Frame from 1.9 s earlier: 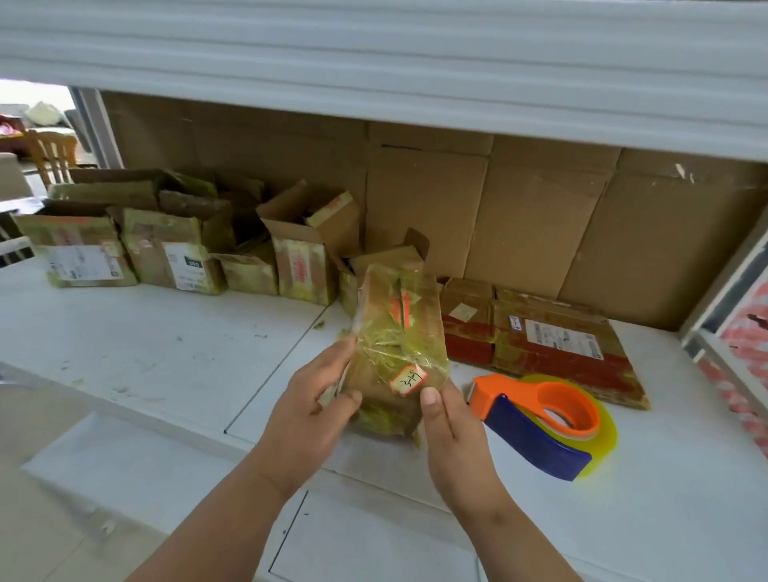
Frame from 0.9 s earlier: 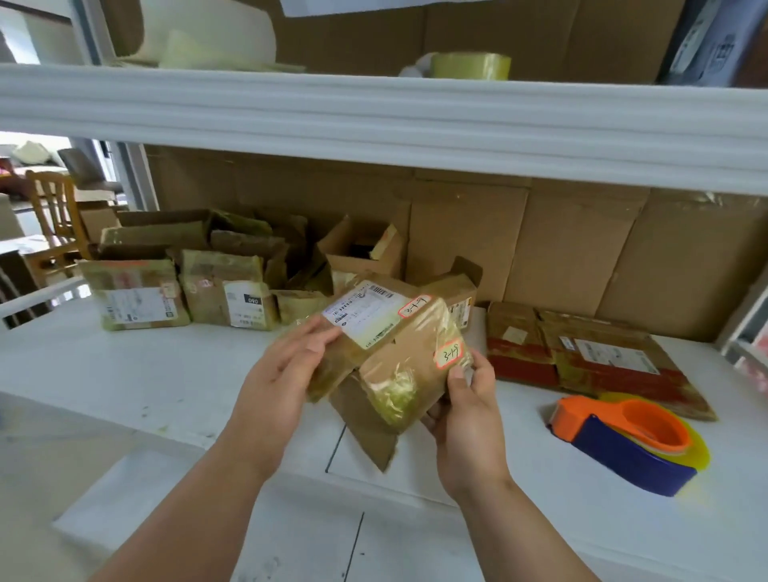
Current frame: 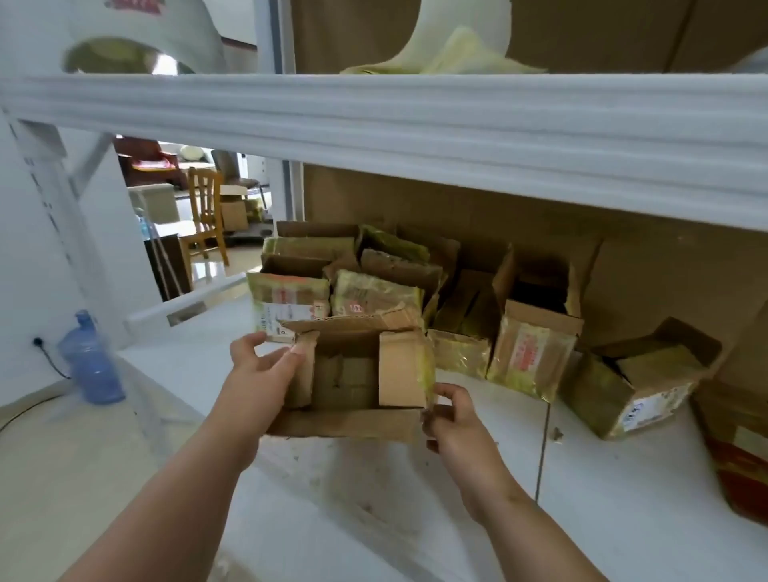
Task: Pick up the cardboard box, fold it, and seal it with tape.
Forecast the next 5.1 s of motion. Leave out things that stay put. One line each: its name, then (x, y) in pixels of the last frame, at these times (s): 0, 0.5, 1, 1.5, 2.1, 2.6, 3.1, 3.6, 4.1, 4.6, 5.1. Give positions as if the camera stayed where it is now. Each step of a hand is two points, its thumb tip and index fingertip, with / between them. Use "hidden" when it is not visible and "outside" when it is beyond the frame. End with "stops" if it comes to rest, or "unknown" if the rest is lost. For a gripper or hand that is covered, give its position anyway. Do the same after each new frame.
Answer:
small brown taped cardboard box: (354, 378) (308, 344) (288, 334) (329, 349) (329, 349) (329, 349) (329, 349) (329, 349) (329, 349) hidden hidden
red and brown cardboard box: (737, 450) (737, 450) (737, 450) (737, 450) (737, 450) (737, 450) (738, 491) outside outside outside outside
left hand: (299, 340)/(274, 332) (246, 286)/(253, 296) (292, 286)/(276, 249) (600, 482)/(587, 422) outside outside outside outside outside outside outside
right hand: (428, 422)/(425, 386) (319, 371)/(346, 351) (358, 396)/(375, 376) outside/(686, 579) outside outside outside outside outside outside unknown

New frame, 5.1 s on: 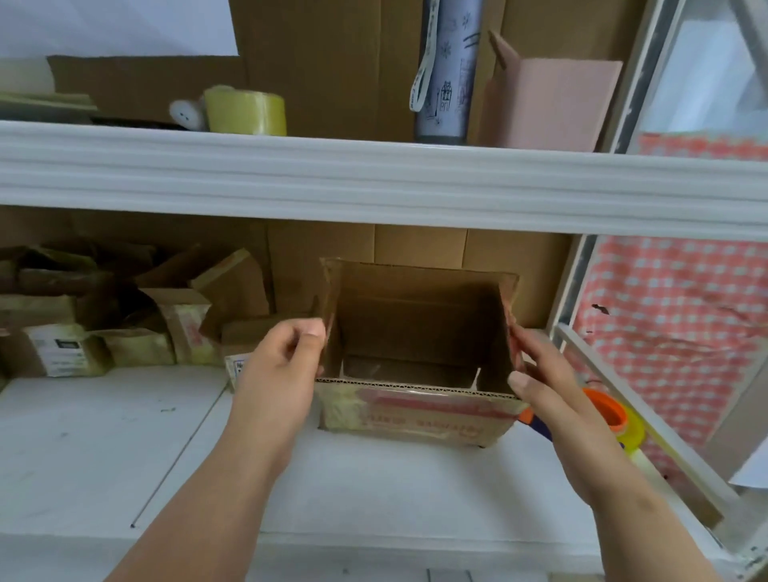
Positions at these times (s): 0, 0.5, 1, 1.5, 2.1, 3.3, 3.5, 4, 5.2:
red and brown cardboard box: (418, 358) (421, 365) (417, 381) (421, 386) (416, 392) (417, 393) (419, 365) (423, 408) (419, 409)
left hand: (307, 314)/(323, 320) (346, 387)/(347, 348) (342, 398)/(305, 306) (344, 392)/(342, 359) (343, 382)/(342, 387) (347, 387)/(316, 357) (342, 343)/(314, 303) (350, 350)/(351, 344) (396, 373)/(371, 349)
right hand: (514, 371)/(508, 320) (487, 381)/(479, 357) (494, 398)/(539, 318) (499, 403)/(502, 367) (494, 389)/(496, 386) (482, 432)/(516, 361) (511, 419)/(505, 339) (492, 392)/(506, 339) (521, 371)/(514, 353)

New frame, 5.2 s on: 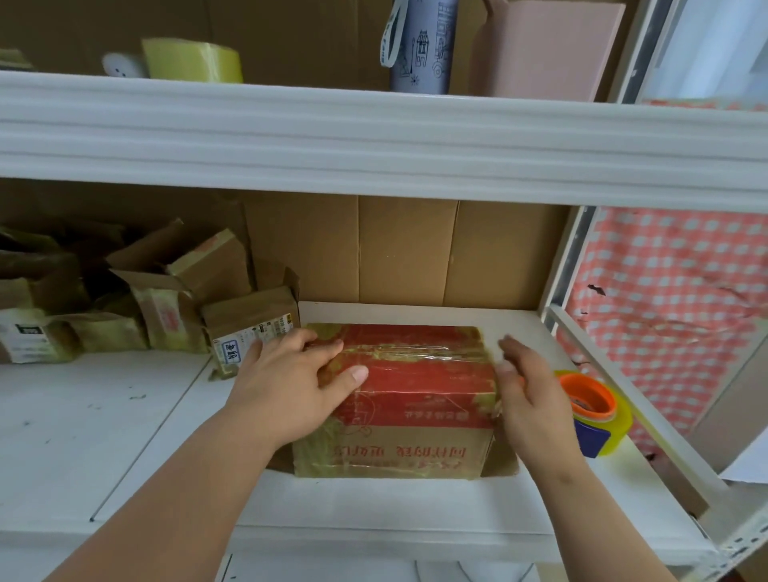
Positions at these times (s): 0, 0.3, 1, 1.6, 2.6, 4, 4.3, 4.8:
orange and blue tape dispenser: (588, 413) (567, 400) (552, 342) (397, 340) (385, 332) (386, 311) (390, 308) (434, 301)
left hand: (364, 362)/(343, 335) (339, 348)/(343, 334) (346, 353)/(339, 358) (327, 353)/(339, 354) (333, 336)/(347, 333) (300, 319)/(310, 327) (291, 313)/(299, 321) (259, 295)/(270, 302)
right hand: (502, 359)/(497, 338) (549, 426)/(560, 410) (553, 350)/(563, 346) (399, 370)/(404, 337) (398, 353)/(404, 325) (398, 312)/(420, 314) (400, 298)/(433, 305) (429, 282)/(461, 303)

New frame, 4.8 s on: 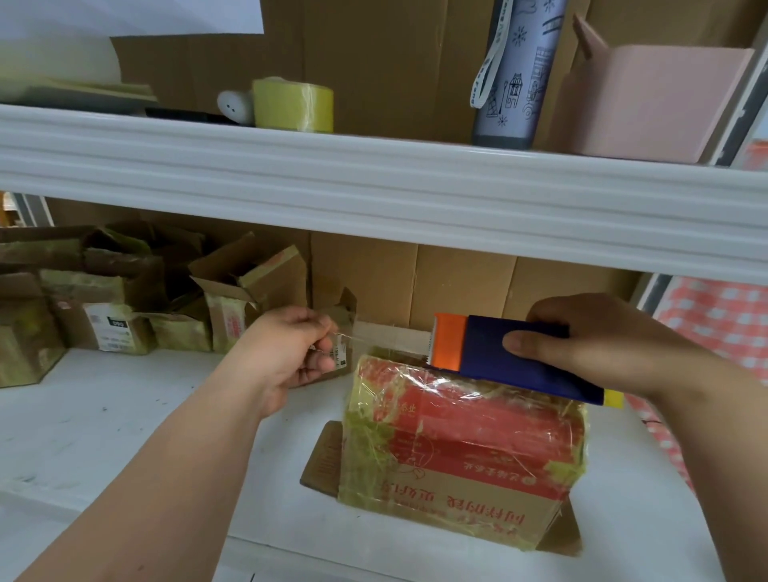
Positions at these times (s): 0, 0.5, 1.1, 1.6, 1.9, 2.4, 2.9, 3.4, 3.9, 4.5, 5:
red and brown cardboard box: (460, 450) (460, 450) (460, 450) (460, 450) (460, 450) (457, 453) (463, 458) (478, 455) (468, 451) (476, 459) (483, 459)
orange and blue tape dispenser: (518, 358) (511, 354) (497, 374) (489, 387) (493, 392) (505, 385) (568, 376) (697, 441) (708, 441) (723, 458) (718, 472)
left hand: (326, 320)/(335, 328) (331, 350)/(342, 359) (343, 365)/(343, 375) (356, 388)/(352, 416) (350, 345)/(353, 333) (441, 437)/(387, 320) (443, 449)/(388, 328) (446, 451)/(428, 346) (440, 440)/(417, 347) (441, 459)/(418, 351) (458, 448)/(416, 350)
right hand: (505, 330)/(535, 354) (497, 325)/(531, 354) (475, 345)/(513, 370) (479, 367)/(510, 386) (484, 374)/(510, 387) (490, 362)/(525, 379) (543, 348)/(563, 368) (671, 402)/(686, 427) (689, 401)/(686, 424) (689, 407)/(700, 435) (681, 415)/(692, 448)

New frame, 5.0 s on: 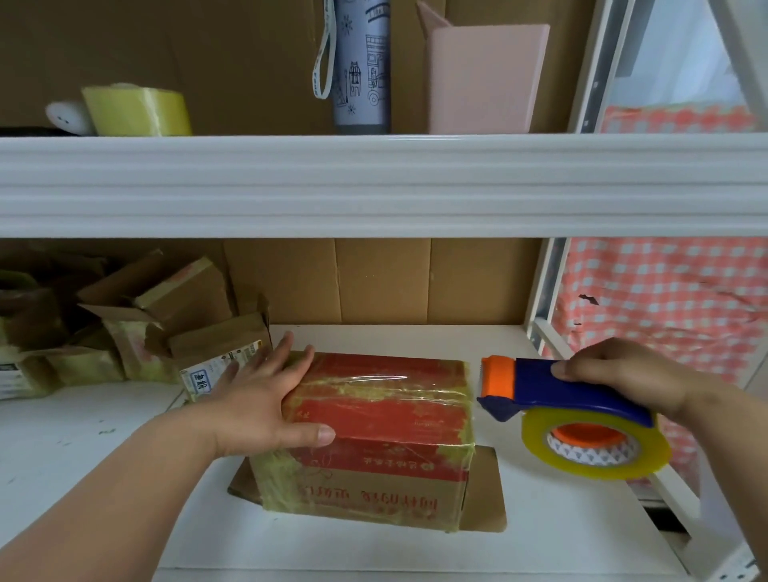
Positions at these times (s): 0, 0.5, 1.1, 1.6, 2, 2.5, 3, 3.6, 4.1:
red and brown cardboard box: (364, 439) (376, 440) (382, 450) (382, 454) (379, 456) (371, 453) (365, 454) (364, 458) (352, 462)
orange and blue tape dispenser: (574, 410) (561, 431) (576, 456) (619, 470) (591, 464) (566, 459) (536, 423) (542, 467) (542, 467)
left hand: (336, 433)/(313, 345) (412, 425)/(380, 347) (452, 432)/(436, 357) (454, 436)/(435, 358) (454, 434)/(433, 356) (454, 433)/(431, 355) (450, 415)/(425, 360) (436, 451)/(420, 375) (433, 469)/(418, 376)
right hand: (546, 365)/(560, 393) (537, 388)/(548, 418) (580, 450)/(562, 446) (613, 461)/(605, 459) (559, 441)/(583, 457) (514, 409)/(542, 434) (526, 400)/(563, 433) (460, 418)/(476, 376) (444, 449)/(460, 404)

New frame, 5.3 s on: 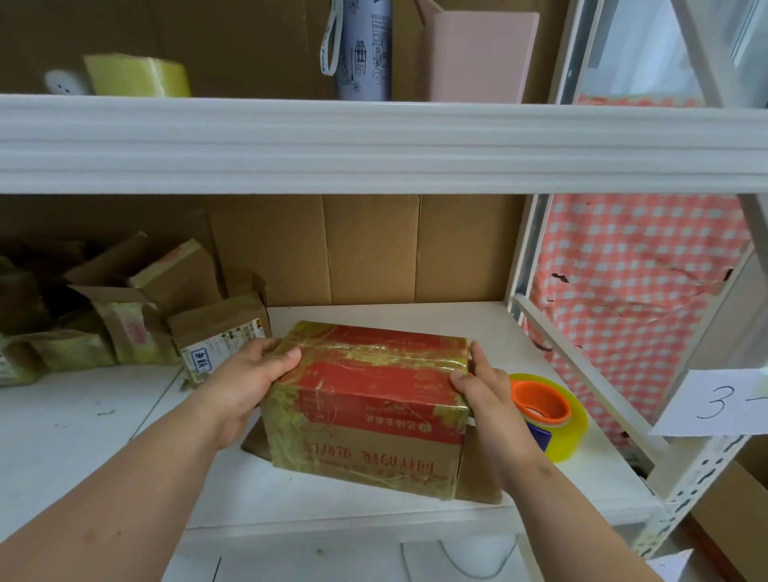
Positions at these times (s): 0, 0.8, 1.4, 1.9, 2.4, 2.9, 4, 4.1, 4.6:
red and brown cardboard box: (370, 408) (369, 402) (360, 402) (360, 404) (367, 402) (365, 441) stops
orange and blue tape dispenser: (542, 414) (542, 414) (542, 414) (542, 414) (519, 408) (507, 392) (519, 437) (517, 438) (523, 441)
left hand: (306, 353)/(293, 345) (323, 324)/(300, 318) (390, 425)/(376, 341) (378, 422)/(354, 332) (374, 420)/(365, 337) (394, 349)/(399, 323) (441, 364)/(449, 393) (436, 361)/(449, 393) (433, 378)/(442, 393)
right hand: (455, 371)/(461, 336) (439, 399)/(448, 362) (402, 416)/(425, 401) (438, 418)/(422, 393) (502, 427)/(520, 419) (513, 431)/(506, 407) (549, 455)/(520, 442) (545, 453)/(520, 442) (560, 451)/(519, 439)

